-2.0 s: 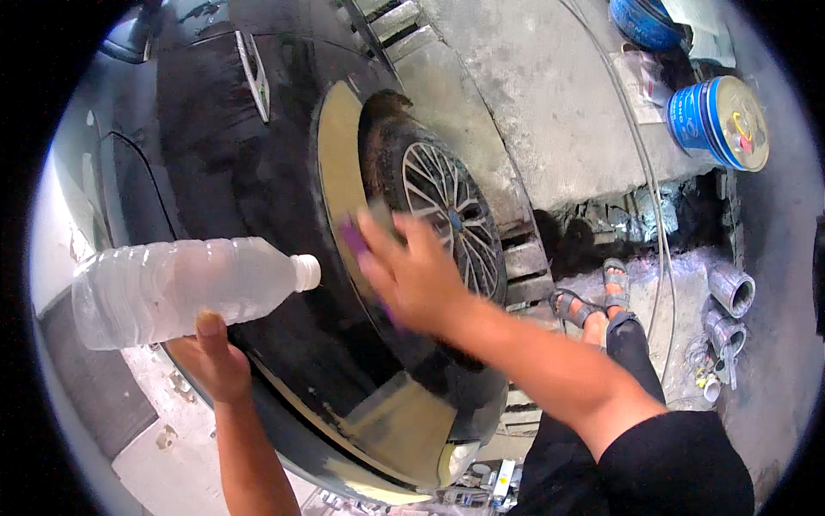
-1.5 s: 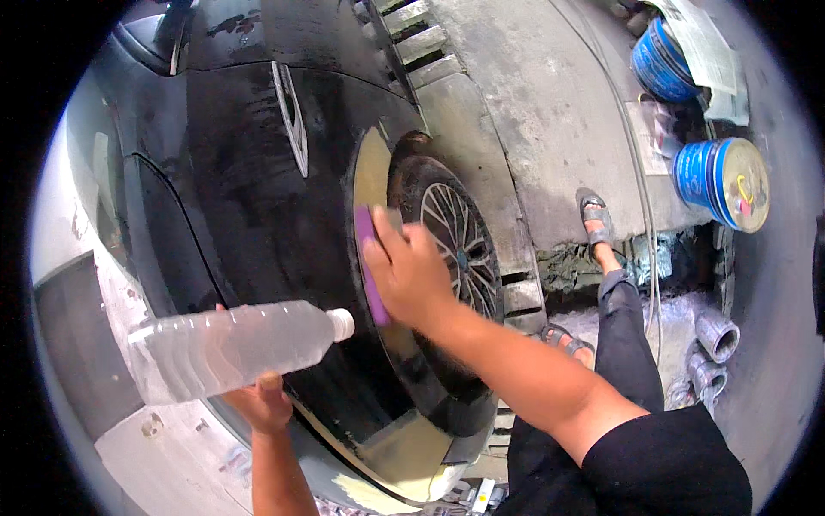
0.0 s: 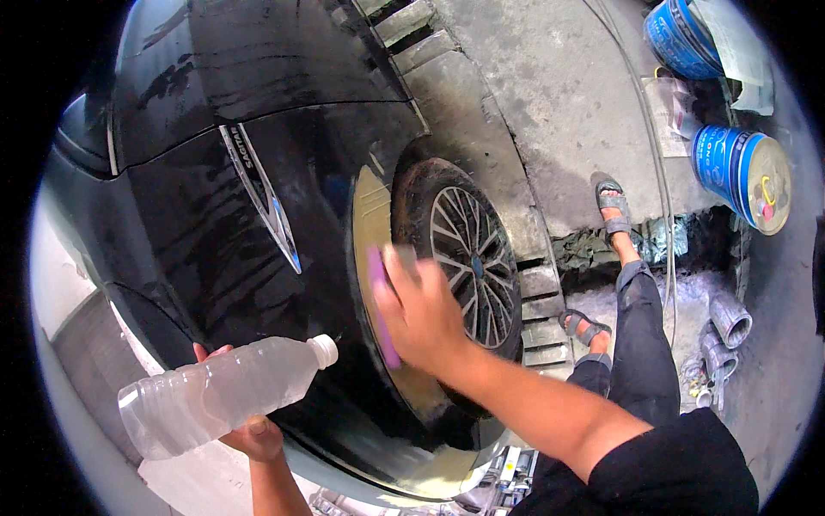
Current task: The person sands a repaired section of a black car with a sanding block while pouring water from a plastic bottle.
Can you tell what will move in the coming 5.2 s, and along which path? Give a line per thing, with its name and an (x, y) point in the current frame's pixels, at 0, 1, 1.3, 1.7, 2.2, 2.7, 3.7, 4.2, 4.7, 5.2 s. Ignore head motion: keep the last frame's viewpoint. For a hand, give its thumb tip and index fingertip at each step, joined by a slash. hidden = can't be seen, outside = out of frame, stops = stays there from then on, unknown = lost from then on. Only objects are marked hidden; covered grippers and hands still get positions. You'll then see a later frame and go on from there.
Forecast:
clear plastic water bottle: (224, 393) (226, 388) (225, 389) (228, 392) (229, 390) (228, 398) (239, 399) (256, 403) (270, 402) (276, 397)
purple sanding block: (391, 304) (380, 257) (372, 246) (371, 221) (372, 205) (387, 265) (369, 175) (376, 172) (388, 221) (385, 191)
left hand: (253, 415)/(190, 361) (253, 415)/(193, 360) (250, 411)/(194, 359) (259, 417)/(200, 361) (261, 409)/(208, 361) (260, 416)/(210, 363) (280, 425)/(222, 358) (292, 418)/(237, 364) (289, 424)/(238, 374) (293, 421)/(236, 376)
right hand: (378, 275)/(388, 237) (377, 249)/(389, 216) (368, 234)/(381, 200) (370, 210)/(385, 181) (372, 198)/(389, 176) (380, 240)/(396, 214) (374, 161)/(390, 148) (376, 160)/(390, 147) (383, 191)/(397, 172) (387, 161)/(402, 149)

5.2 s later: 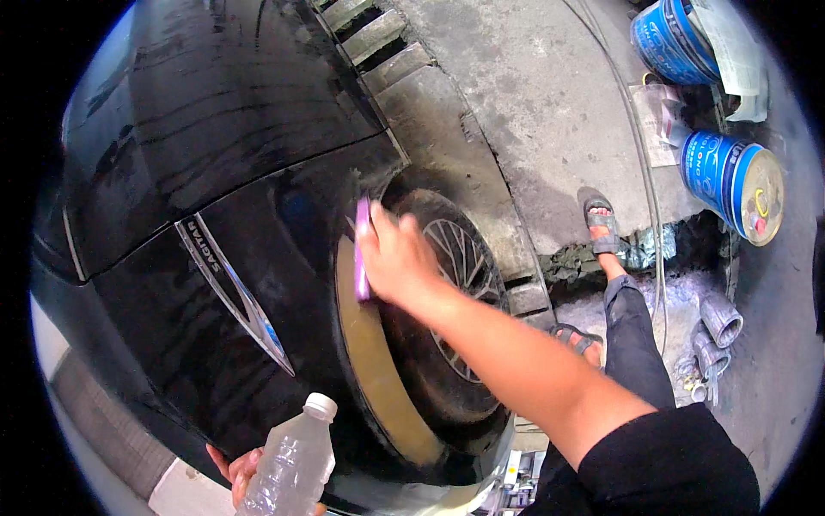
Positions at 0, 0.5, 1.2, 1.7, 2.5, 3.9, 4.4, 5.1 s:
purple sanding block: (366, 249) (375, 205) (371, 233) (375, 193) (364, 239) (379, 235) (371, 229) (368, 292)
right hand: (365, 218)/(380, 198) (366, 208)/(370, 177) (377, 245)/(366, 207) (380, 225)/(364, 188) (376, 273)/(355, 232) (370, 226)/(376, 190) (361, 229)/(370, 194) (359, 274)/(363, 227)

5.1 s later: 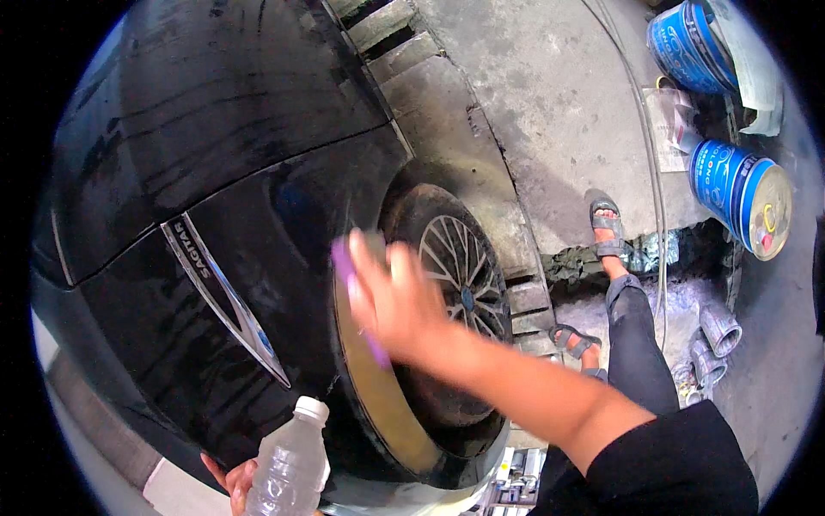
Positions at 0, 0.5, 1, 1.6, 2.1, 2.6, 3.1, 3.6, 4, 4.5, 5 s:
clear plastic water bottle: (289, 471) (284, 469) (279, 467) (281, 473) (282, 472) (284, 471) (287, 471) (293, 469) (298, 474) (268, 483) (233, 479)
purple sanding block: (366, 295) (366, 243) (375, 233) (382, 356) (385, 349) (370, 299) (368, 241) (374, 190) (365, 199) (360, 217) (364, 314)
left hand: (309, 512)/(237, 461) (301, 504)/(236, 457) (292, 492)/(236, 454) (302, 504)/(241, 460) (247, 513)/(233, 466) (306, 504)/(250, 456) (308, 511)/(240, 464) (312, 506)/(247, 464) (310, 498)/(250, 468) (289, 482)/(243, 458) (253, 495)/(188, 451)
right hand: (357, 275)/(361, 225) (357, 237)/(367, 196) (362, 234)/(375, 197) (365, 347)/(366, 296) (369, 340)/(368, 289) (359, 280)/(366, 230) (360, 224)/(369, 182) (358, 186)/(364, 150) (346, 203)/(340, 158) (344, 228)/(343, 182) (353, 311)/(353, 259)

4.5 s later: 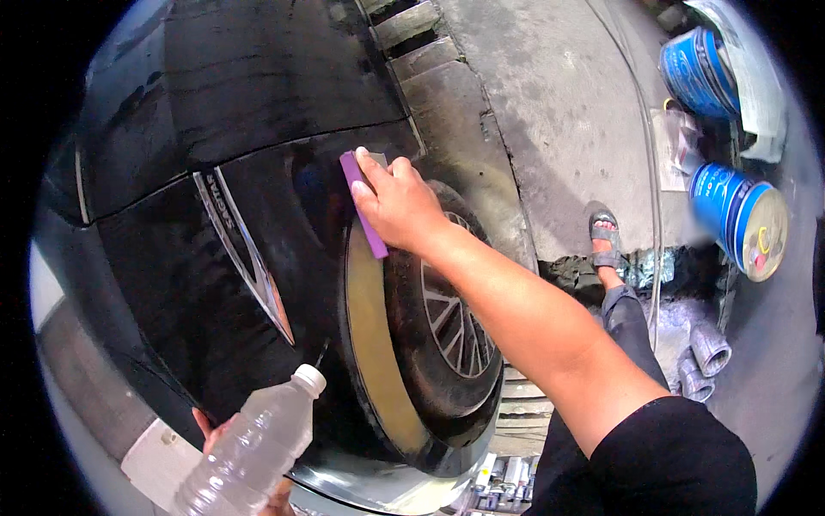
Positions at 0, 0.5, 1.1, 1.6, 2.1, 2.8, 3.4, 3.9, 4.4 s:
clear plastic water bottle: (251, 449) (216, 439) (224, 443) (223, 444) (221, 443) (221, 439) (228, 443) (233, 450) (231, 449)
purple sanding block: (369, 201) (364, 288) (375, 372) (393, 403) (395, 399) (380, 285) (370, 268) (363, 291) (361, 277)
left hand: (272, 449)/(229, 421) (234, 456)/(175, 407) (246, 465)/(182, 411) (236, 458)/(177, 409) (235, 457)/(178, 408) (234, 457)/(177, 407) (252, 464)/(185, 411) (271, 475)/(199, 424) (270, 470)/(211, 422)
right hand: (353, 209)/(356, 169) (355, 283)/(360, 236) (366, 367)/(361, 326) (377, 408)/(371, 373) (386, 411)/(378, 379) (368, 290)/(374, 245) (357, 271)/(366, 227) (356, 281)/(362, 234) (353, 267)/(364, 224)

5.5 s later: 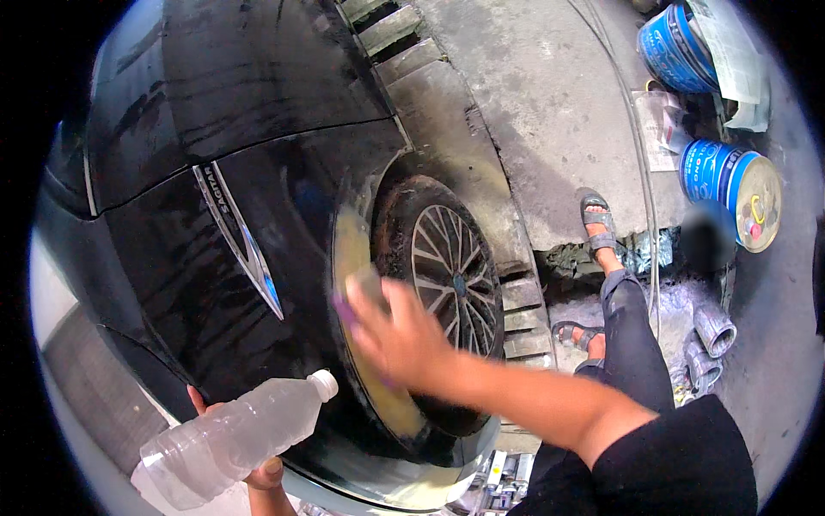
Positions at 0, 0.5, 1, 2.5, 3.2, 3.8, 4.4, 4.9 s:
clear plastic water bottle: (237, 436) (240, 439) (222, 430) (217, 397) (225, 407) stops
purple sanding block: (369, 322) (363, 284) (362, 294) (375, 300) (414, 421) (395, 374) (363, 271) (366, 243)
left hand: (278, 458)/(225, 406) (285, 457)/(237, 409) (244, 456)/(184, 394) (235, 434)/(193, 382) (242, 441)/(202, 388) (244, 444)/(201, 390) (245, 441)/(186, 385) (252, 443)/(184, 389)
right hand: (355, 320)/(351, 270) (357, 279)/(356, 232) (356, 287)/(354, 241) (372, 315)/(365, 277) (406, 431)/(393, 409) (386, 380)/(378, 349) (352, 277)/(354, 233) (355, 248)/(362, 203)

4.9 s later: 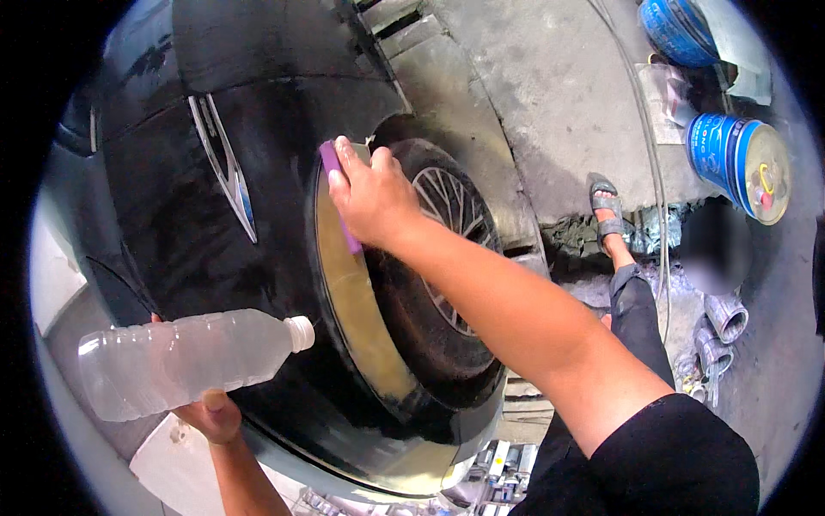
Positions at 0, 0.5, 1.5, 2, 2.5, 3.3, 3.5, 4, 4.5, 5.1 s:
clear plastic water bottle: (191, 360) (192, 373) (195, 376) (198, 376) (201, 379) (193, 367) (185, 343) (186, 332) (188, 353) (211, 318)
purple sanding block: (347, 195) (351, 182) (346, 163) (361, 143) (368, 144) (413, 399) (354, 260) (360, 298) (353, 223) (72, 180)
left hand: (210, 392)/(153, 336) (202, 397)/(153, 346) (229, 410)/(163, 347) (235, 407)/(186, 348) (232, 410)/(190, 350) (211, 394)/(162, 342) (198, 379)/(170, 332) (194, 367)/(178, 329) (217, 391)/(191, 340) (257, 360)/(207, 322)
right hand: (335, 198)/(343, 156) (339, 181)/(349, 145) (334, 159)/(344, 123) (348, 143)/(359, 114) (358, 139)/(368, 113) (403, 406)/(385, 379) (355, 284)/(344, 241) (365, 320)/(350, 288) (353, 226)/(349, 187) unknown

